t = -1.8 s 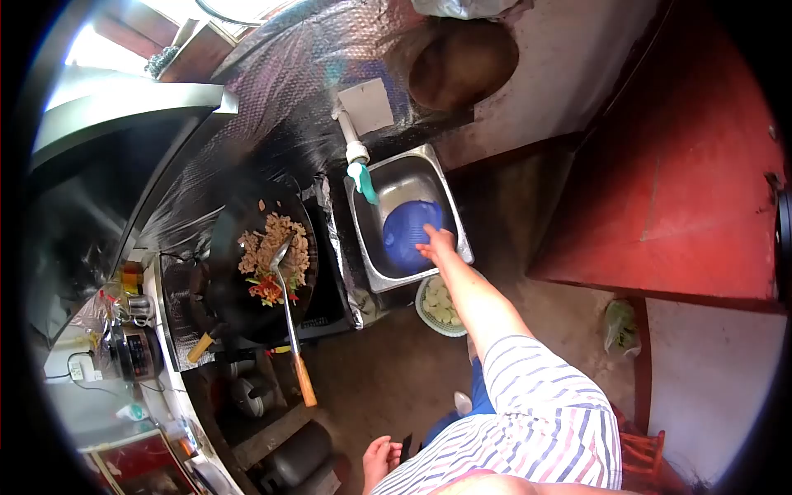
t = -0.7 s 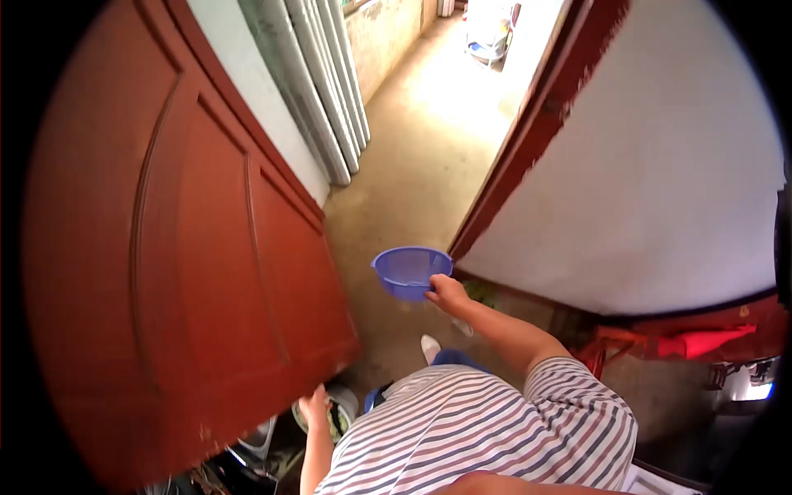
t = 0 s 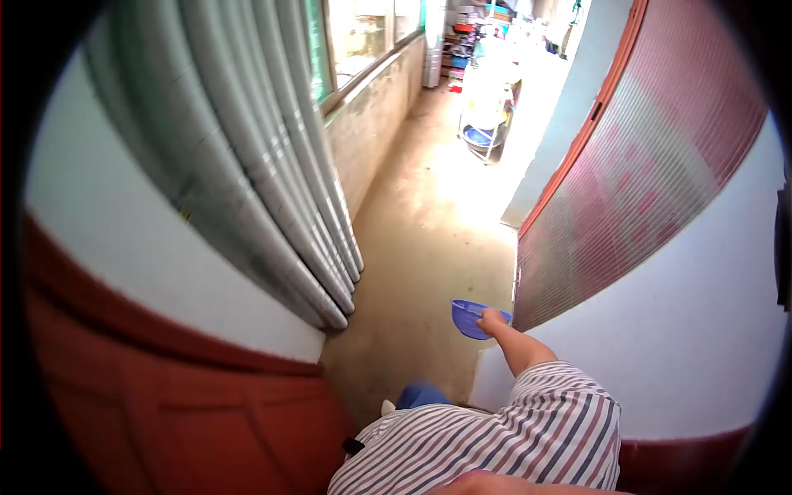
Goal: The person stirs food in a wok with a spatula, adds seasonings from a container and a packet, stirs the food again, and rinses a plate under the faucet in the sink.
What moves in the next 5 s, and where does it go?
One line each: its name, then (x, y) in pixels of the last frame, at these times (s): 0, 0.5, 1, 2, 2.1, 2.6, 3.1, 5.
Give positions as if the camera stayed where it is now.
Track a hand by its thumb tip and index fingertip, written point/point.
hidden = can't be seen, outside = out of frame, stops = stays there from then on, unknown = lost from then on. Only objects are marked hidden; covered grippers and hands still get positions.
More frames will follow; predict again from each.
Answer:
blue plastic colander: (478, 319) (467, 218) (459, 137) (469, 133) (469, 130) (469, 130) (469, 130) hidden
left hand: (332, 406)/(332, 405) (357, 269)/(357, 272) (370, 212)/(368, 216) (436, 118)/(436, 123) (447, 117)/(447, 122) (483, 164)/(484, 169) (504, 226)/(507, 230) outside
right hand: (479, 321)/(483, 320) (473, 220)/(474, 222) (460, 139)/(462, 142) (468, 138)/(472, 137) (468, 134)/(470, 129) (444, 134)/(443, 135) (450, 157)/(447, 161) outside

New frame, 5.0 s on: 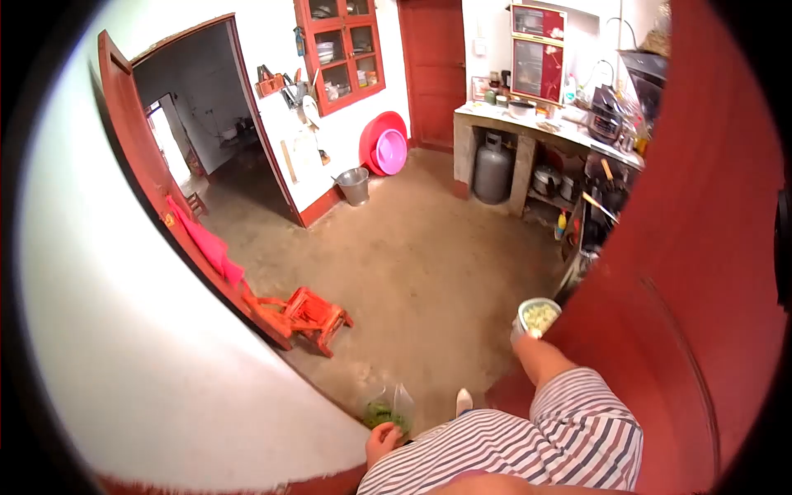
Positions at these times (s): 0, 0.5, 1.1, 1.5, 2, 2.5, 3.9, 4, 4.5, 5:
red wooden door: (693, 297) (708, 368) (657, 363) (635, 404) (562, 450) outside (600, 95) stops
metal spatula with wooden handle: hidden (611, 217) (611, 217) (611, 217) (611, 217) (611, 217) (610, 215) (613, 217) (628, 202) (641, 214)
left hand: (396, 427)/(393, 423) (445, 284)/(445, 283) (480, 198)/(482, 200) (503, 214)/(506, 218) (515, 235)/(517, 240) (517, 251)/(518, 255) (522, 187)/(522, 189) (520, 187)/(520, 189) (506, 193)/(505, 196) (471, 215)/(469, 217)
right hand: (521, 355)/(520, 349) (556, 345)/(558, 348) (504, 356)/(506, 364) (482, 379)/(482, 388) (441, 433)/(440, 448) outside (597, 199)/(591, 202) (601, 200)/(596, 202) (629, 183)/(631, 185) (637, 198)/(639, 201)

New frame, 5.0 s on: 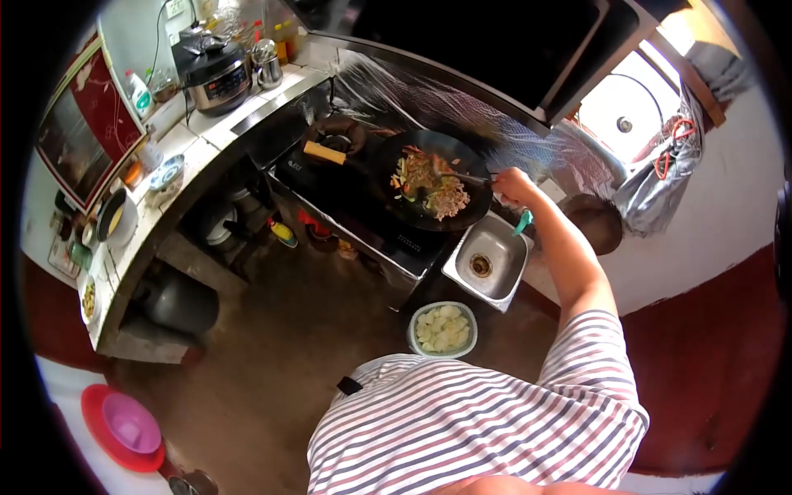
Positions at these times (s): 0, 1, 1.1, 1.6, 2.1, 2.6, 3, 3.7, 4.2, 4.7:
metal spatula with wooden handle: (470, 178) (465, 171) (470, 172) (459, 157) (484, 196) (452, 161) (464, 206) (467, 188) (463, 198) (466, 185)
left hand: (320, 425)/(320, 426) (335, 429)/(337, 433) (336, 430)/(339, 433) (334, 418)/(335, 424) (344, 427)/(342, 431) (340, 427)/(340, 430) (332, 416)/(332, 421) (331, 416)/(330, 419) (330, 414)/(328, 416) (333, 420)/(332, 424)
right hand: (492, 188)/(494, 187) (488, 173)/(488, 174) (495, 171)/(493, 171) (491, 156)/(487, 155) (514, 181)/(513, 180) (472, 162)/(465, 159) (493, 204)/(484, 200) (488, 201)/(484, 196) (491, 189)/(484, 185) (497, 178)/(494, 175)

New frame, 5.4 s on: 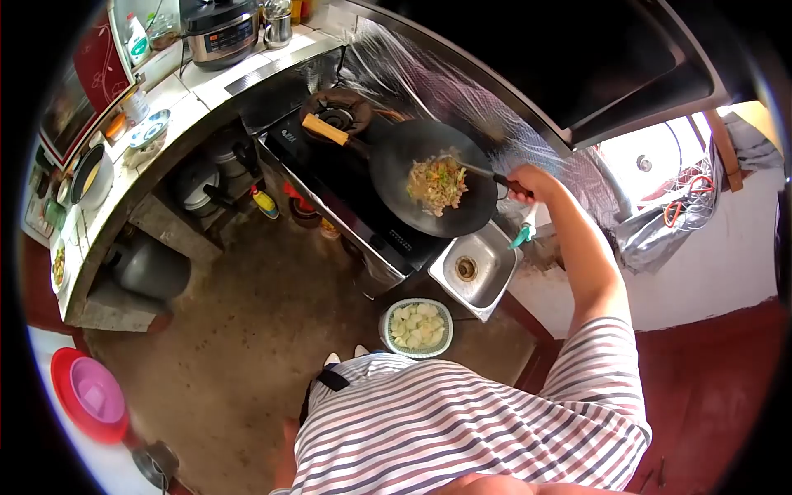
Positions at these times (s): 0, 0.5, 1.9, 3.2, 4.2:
metal spatula with wooden handle: (483, 172) (488, 227) (497, 227) (438, 201) (422, 213)
left hand: (299, 416)/(298, 416) (293, 394)/(291, 396) (296, 391)/(296, 400) (196, 269)/(197, 271) (231, 103)/(233, 106)
right hand: (508, 179)/(511, 189) (523, 248)/(518, 251) (526, 261)/(520, 262) (440, 233)/(438, 236) (442, 197)/(446, 193)

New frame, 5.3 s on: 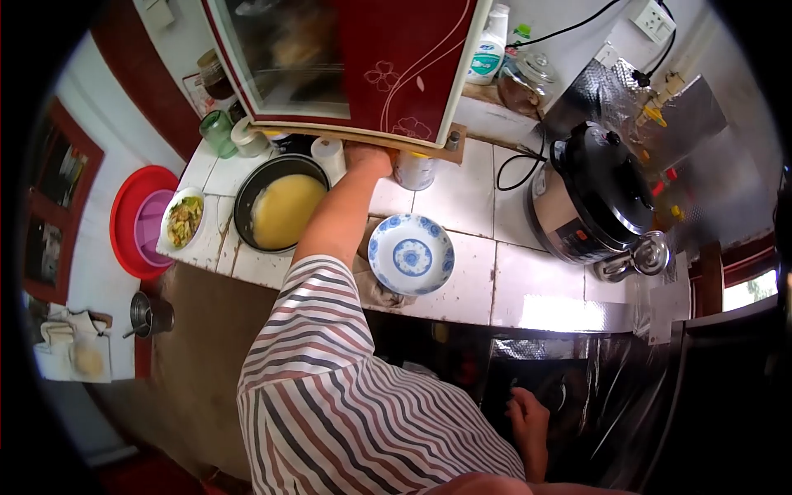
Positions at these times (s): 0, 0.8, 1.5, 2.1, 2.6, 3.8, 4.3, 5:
clear seasoning container: hidden (382, 189) (489, 438) (431, 443) (368, 426) (383, 443) outside outside
orange container lid: hidden (381, 181) (492, 441) (422, 470) (364, 439) (415, 444) outside outside
left hand: (385, 162)/(379, 134) (377, 204)/(390, 165) (471, 460)/(510, 419) (429, 416)/(462, 428) (360, 392)/(389, 405) (396, 420)/(411, 433) (461, 484)/(465, 490) outside
right hand: (514, 402)/(515, 391) (498, 407)/(495, 396) (517, 440)/(513, 405) (415, 474)/(445, 454) (361, 445)/(378, 408) (365, 472)/(365, 465) outside outside

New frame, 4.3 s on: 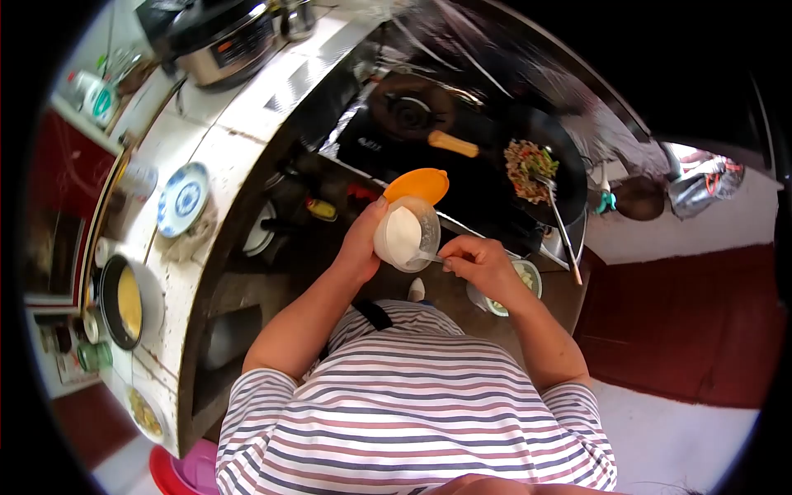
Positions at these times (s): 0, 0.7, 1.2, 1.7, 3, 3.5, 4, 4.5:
clear seasoning container: (406, 234) (559, 188) (564, 171) (548, 164) (251, 274) (226, 269) (120, 211) (121, 227)
orange container lid: (417, 188) (569, 157) (568, 144) (553, 135) (245, 268) (220, 266) (115, 210) (116, 226)
small clear plastic spoon: (427, 256) (548, 213) (566, 179) (582, 164) hidden hidden hidden hidden
left hand: (381, 198)/(406, 200) (521, 164)/(528, 170) (526, 151)/(534, 159) (506, 148)/(521, 154) (249, 245)/(280, 226) (216, 240)/(243, 225) (159, 258)/(170, 248) (175, 325)/(181, 316)
right hand: (451, 261)/(445, 254) (560, 218)/(557, 217) (583, 193)/(580, 191) (593, 178)/(590, 177) (292, 293)/(273, 277) (246, 244)/(251, 246) (124, 200)/(137, 209) (122, 219)/(134, 219)

